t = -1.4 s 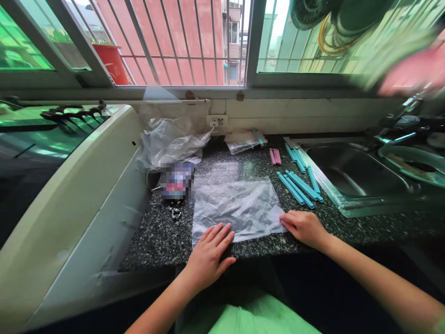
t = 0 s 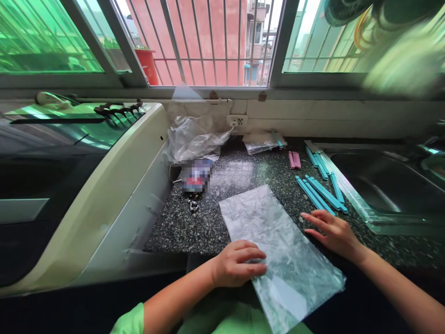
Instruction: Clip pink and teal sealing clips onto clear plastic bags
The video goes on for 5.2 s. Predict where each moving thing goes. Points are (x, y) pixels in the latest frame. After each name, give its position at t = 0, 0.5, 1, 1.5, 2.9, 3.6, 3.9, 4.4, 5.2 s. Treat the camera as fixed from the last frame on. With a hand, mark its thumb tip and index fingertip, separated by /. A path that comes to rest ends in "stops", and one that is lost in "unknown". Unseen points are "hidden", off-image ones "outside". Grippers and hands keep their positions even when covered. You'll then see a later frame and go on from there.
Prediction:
clear plastic bag with white label: (277, 250) (262, 246) (254, 208) (248, 201) (250, 200) (254, 210) (254, 218) (252, 201) (250, 195)
left hand: (258, 272)/(266, 273) (227, 241)/(236, 240) (227, 223)/(227, 232) (222, 219)/(220, 227) (254, 234)/(250, 234) (237, 236)/(241, 225) (230, 215)/(244, 210) (236, 209)/(239, 214) (247, 209)/(246, 202)
right hand: (309, 225)/(301, 215) (291, 230)/(283, 229) (286, 226)/(283, 223) (274, 210)/(281, 219) (261, 218)/(256, 218) (275, 210)/(267, 212) (274, 212)/(266, 211) (273, 205)/(271, 209) (267, 203)/(264, 200)

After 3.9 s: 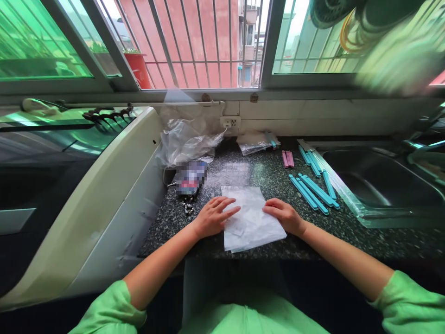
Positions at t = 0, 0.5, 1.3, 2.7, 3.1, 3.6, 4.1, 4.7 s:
clear plastic bag with white label: (249, 218) (247, 202) (244, 195) (238, 207) (240, 201) (238, 197) (238, 198) (237, 201)
teal sealing clip: (329, 185) (329, 185) (329, 185) (329, 185) (329, 185) (327, 180) (326, 174) (269, 170)
left hand: (224, 217)/(238, 211) (231, 211)/(234, 215) (242, 210)/(240, 203) (237, 181)/(235, 187) (241, 188)/(238, 192) (239, 184)/(236, 188) (237, 181)/(235, 188) (235, 183)/(237, 186)
right hand: (268, 212)/(260, 211) (267, 205)/(266, 209) (261, 203)/(259, 200) (251, 186)/(254, 191) (268, 178)/(268, 179) (325, 185)/(337, 190) (324, 180)/(333, 184) (272, 175)/(277, 177)

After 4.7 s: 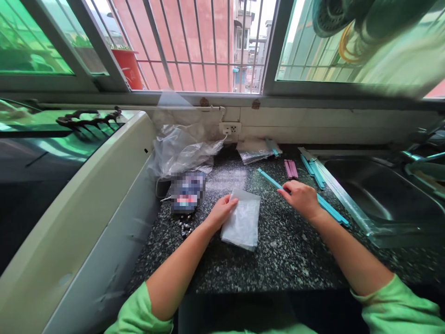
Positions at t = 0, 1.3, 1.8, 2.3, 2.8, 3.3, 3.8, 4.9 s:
clear plastic bag with white label: (242, 220) (243, 225) (246, 225) (246, 227) (249, 227) (249, 227) (248, 227) (244, 222)
teal sealing clip: (275, 184) (252, 203) (252, 202) (253, 203) (254, 202) (254, 202) (254, 200) (262, 197)
left hand: (240, 200)/(241, 202) (235, 192)/(244, 203) (233, 193)/(239, 202) (231, 193)/(234, 205) (235, 194)/(238, 204) (234, 194)/(238, 205) (235, 195)/(240, 205) (230, 193)/(232, 201)
right hand: (278, 189)/(284, 191) (259, 209)/(259, 207) (261, 207)/(259, 204) (262, 208)/(260, 204) (264, 207)/(261, 204) (264, 207)/(261, 203) (267, 204)/(265, 201) (276, 197)/(274, 195)

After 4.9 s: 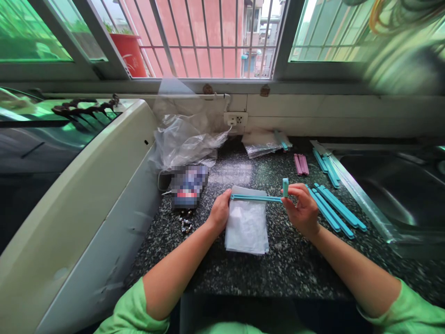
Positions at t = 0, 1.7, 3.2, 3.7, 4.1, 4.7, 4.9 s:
clear plastic bag with white label: (247, 222) (240, 214) (248, 218) stops
teal sealing clip: (268, 197) (278, 189) (280, 200) (277, 200) (274, 198) stops
left hand: (232, 189)/(234, 199) (220, 185)/(227, 190) (243, 194)/(241, 200) (242, 194)/(242, 198) (240, 193)/(239, 197) (242, 195)/(240, 200) (243, 195)/(241, 201)
right hand: (283, 197)/(282, 194) (291, 190)/(290, 186) (274, 201)/(275, 198) (271, 202)/(271, 199) (273, 201)/(273, 195) (278, 202)/(273, 195) (278, 202)/(273, 195)

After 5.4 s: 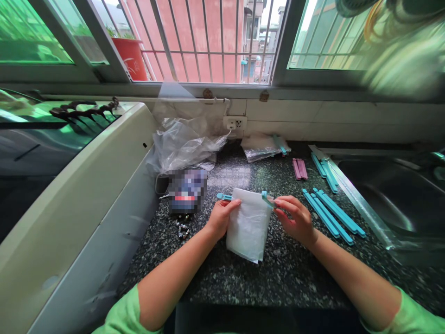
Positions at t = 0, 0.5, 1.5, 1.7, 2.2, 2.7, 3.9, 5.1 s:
teal sealing clip: (261, 199) (246, 199) (249, 200) (250, 202) (255, 206) (256, 207) (252, 207) (244, 200)
left hand: (243, 201)/(242, 206) (245, 204)/(244, 205) (239, 197)/(233, 209) (239, 196)/(236, 207) (243, 200)/(244, 204) (244, 199)/(243, 205) (252, 208)/(242, 215) (240, 196)/(236, 207)
right hand: (277, 209)/(273, 203) (273, 207)/(263, 203) (271, 207)/(259, 202) (267, 209)/(265, 194) (264, 212)/(266, 215) (265, 212)/(266, 215) (264, 211)/(262, 208) (263, 208)/(260, 204)

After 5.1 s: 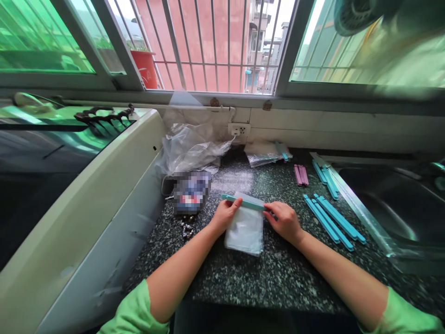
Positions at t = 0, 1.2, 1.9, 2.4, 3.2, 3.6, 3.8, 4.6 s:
clear plastic bag with white label: (245, 225) (266, 150) stops
teal sealing clip: (247, 203) (274, 151) stops
large crumpled clear plastic bag: (197, 156) (197, 156) (197, 156) (204, 155) (215, 160) (214, 167) (215, 166) (210, 166)
small clear plastic bag: hidden hidden hidden (176, 133) (176, 133) (188, 140) (188, 136) (284, 207)
left hand: (243, 198)/(239, 210) (256, 159)/(251, 150) (246, 164)/(245, 157) (189, 155)/(185, 151) (191, 168)/(194, 168) (182, 155)/(176, 153) (179, 147)/(181, 150) (242, 208)/(248, 205)
right hand: (265, 211)/(262, 207) (275, 158)/(278, 158) (264, 158)/(265, 160) (219, 151)/(222, 150) (245, 150)/(243, 151) (247, 172)/(242, 172) (245, 180)/(239, 177) (290, 195)/(285, 208)

